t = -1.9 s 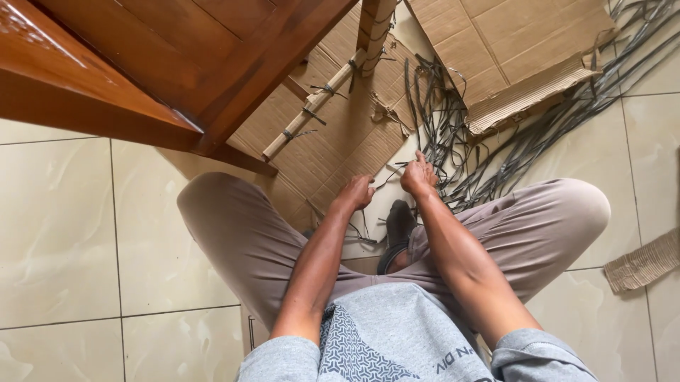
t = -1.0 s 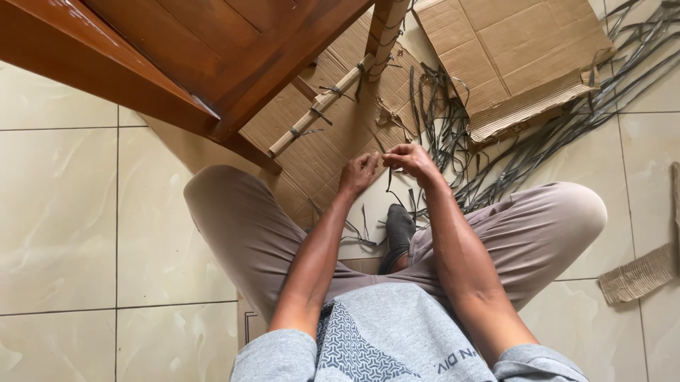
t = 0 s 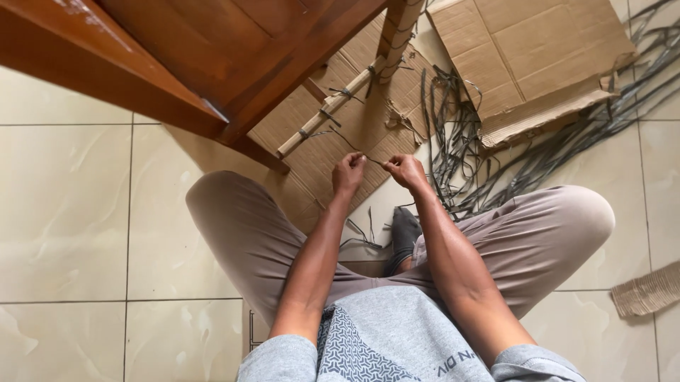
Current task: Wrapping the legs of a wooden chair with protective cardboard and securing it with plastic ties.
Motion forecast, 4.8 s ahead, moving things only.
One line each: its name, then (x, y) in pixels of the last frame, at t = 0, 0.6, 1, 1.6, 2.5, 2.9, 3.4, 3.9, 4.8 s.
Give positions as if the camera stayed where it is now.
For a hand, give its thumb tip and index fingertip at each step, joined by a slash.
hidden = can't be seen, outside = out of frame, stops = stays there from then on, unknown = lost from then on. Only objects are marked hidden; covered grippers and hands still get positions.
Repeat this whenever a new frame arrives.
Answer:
wooden chair: (207, 48) (207, 48) (207, 48) (207, 48) (207, 48) (207, 48) (207, 48) (207, 48) (229, 25)
corrugated cardboard strip: (545, 111) (545, 111) (568, 104) (551, 90) (319, 143) (230, 173) (221, 150) (233, 143) (218, 134)
dark plastic tie: (363, 155) (393, 145) stops
left hand: (364, 159)/(362, 156) (388, 174)/(386, 168) (386, 175)/(384, 170) (391, 163)/(390, 156) (346, 154)/(341, 143) (274, 167)/(258, 146) (265, 144)/(204, 119) (276, 130)/(238, 116) (260, 123)/(240, 113)
right hand: (384, 166)/(386, 168) (427, 157)/(432, 152) (494, 141)/(497, 138) (470, 124)/(471, 119) (358, 151)/(365, 130) (293, 179)/(292, 160) (269, 161)/(270, 145) (272, 162)/(269, 151) (320, 45)/(363, 15)

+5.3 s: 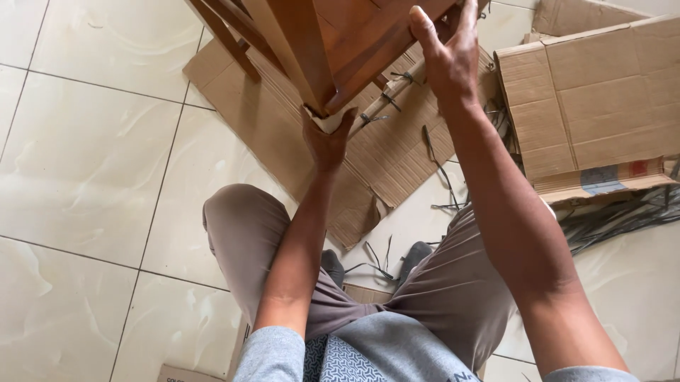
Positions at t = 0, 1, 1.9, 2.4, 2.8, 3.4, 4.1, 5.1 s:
wooden chair: (329, 32) (338, 27) (349, 54) (314, 36) stops
corrugated cardboard strip: (329, 123) (364, 139) (364, 150) (361, 144) (362, 132) (365, 135) (364, 143) (367, 134)
dark plastic tie: (439, 168) (439, 168) (444, 165) (458, 132) (442, 110) (347, 108) (363, 127) (344, 165)
left hand: (356, 112)/(326, 100) (390, 132)/(362, 116) (399, 138)/(365, 120) (401, 133)/(367, 117) (395, 139)/(353, 107) (391, 146)/(360, 114) (349, 112)/(353, 101) (366, 149)/(364, 149)
right hand: (413, 19)/outside (460, 21)/outside (446, 190)/(446, 184) (463, 142)/(463, 133) (448, 124)/(448, 107) (369, 147)/(376, 126) (355, 143)/(365, 127) (366, 144)/(381, 128)

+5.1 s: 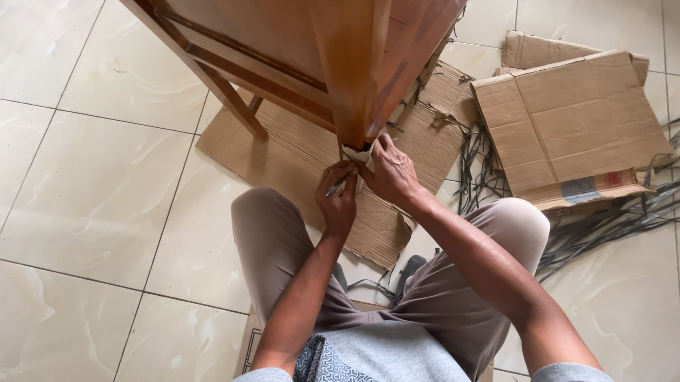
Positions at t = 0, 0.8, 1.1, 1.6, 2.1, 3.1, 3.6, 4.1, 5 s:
dark plastic tie: (338, 186) (333, 181) (336, 181) (345, 180) (343, 174) (359, 176) (353, 172) (351, 169) (350, 178)
left hand: (357, 169)/(355, 168) (352, 166)/(350, 165) (354, 168)/(352, 166) (358, 174)/(354, 170) (353, 175)/(355, 171) (361, 186)/(364, 183) (354, 187)/(358, 183) (346, 175)/(349, 173) (344, 167)/(347, 169)
right hand: (357, 167)/(369, 153) (353, 165)/(370, 154) (358, 167)/(369, 157) (368, 176)/(366, 173) (359, 192)/(364, 193) (352, 169)/(353, 172) (358, 176)/(359, 173) (357, 176)/(357, 171) (358, 173)/(360, 165)

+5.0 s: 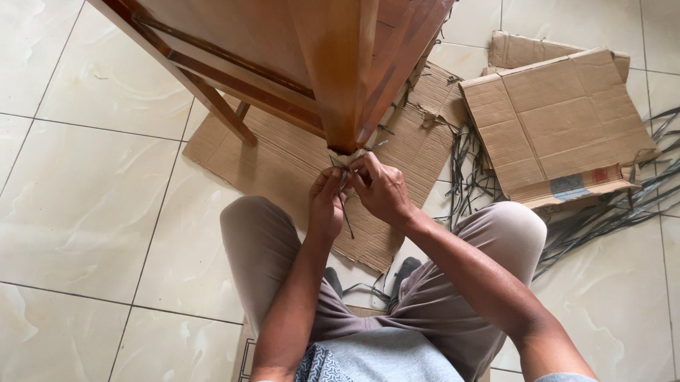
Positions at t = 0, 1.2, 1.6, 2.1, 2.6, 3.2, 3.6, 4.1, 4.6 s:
dark plastic tie: (343, 180) (346, 174) (346, 166) (344, 163) (344, 166) (342, 170) (343, 170) (344, 169) (347, 165)
left hand: (338, 170)/(340, 171) (343, 181)/(342, 188) (329, 169)/(329, 176) (325, 165)/(326, 167) (337, 177)/(340, 170) (340, 175)/(340, 180) (333, 180)/(348, 166) stops
right hand: (351, 176)/(354, 167) (358, 180)/(355, 174) (367, 169)/(367, 163) (367, 169)/(367, 163) (354, 176)/(350, 170) (348, 180)/(346, 176) (348, 178)/(348, 176) (353, 169)/(354, 168) (356, 167)/(354, 165)

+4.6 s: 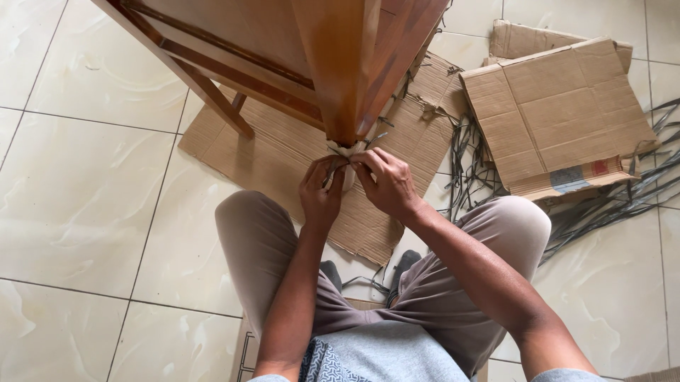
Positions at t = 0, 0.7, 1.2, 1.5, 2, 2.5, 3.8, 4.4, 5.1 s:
dark plastic tie: hidden hidden hidden hidden hidden hidden hidden (449, 220) (396, 208)
left hand: (341, 166)/(345, 163) (339, 167)/(336, 160) (347, 169)/(343, 169) (340, 164)/(339, 167) (327, 155)/(328, 159) (341, 164)/(340, 158) (396, 239)/(395, 232) (398, 240)/(397, 232) (388, 213)/(388, 215)
right hand: (356, 163)/(353, 161) (352, 175)/(352, 172) (349, 176)/(353, 174) (354, 173)/(356, 170) (363, 171)/(364, 168) (363, 174)/(364, 172) (405, 227)/(406, 225) (447, 214)/(452, 212) (394, 218)/(393, 209)

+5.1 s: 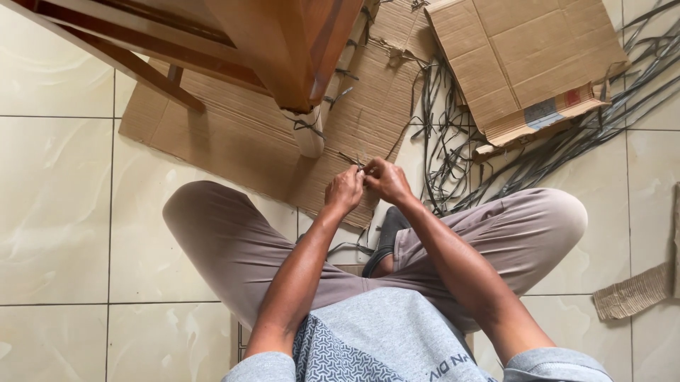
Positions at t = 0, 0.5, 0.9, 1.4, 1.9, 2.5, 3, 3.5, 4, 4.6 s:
dark plastic tie: (367, 170) (357, 173) (370, 170) (372, 90) (327, 104) (323, 114) (321, 117) (271, 123) (321, 131) (311, 154)
left hand: (358, 176)/(359, 178) (349, 180)/(353, 183) (353, 194)/(355, 198) (318, 153)/(285, 132) (328, 135)/(292, 114) (320, 136)/(281, 100) (320, 135)/(284, 99) (311, 137)/(284, 124) (312, 142)/(302, 144) (316, 153)/(311, 147)
right hand: (365, 180)/(364, 171) (360, 173)/(364, 164) (376, 152)/(380, 147) (372, 96)/(375, 92) (321, 110)/(322, 103) (320, 128)/(310, 114) (319, 134)/(310, 117) (327, 128)/(321, 113) (332, 137)/(331, 130) (327, 161)/(326, 160)

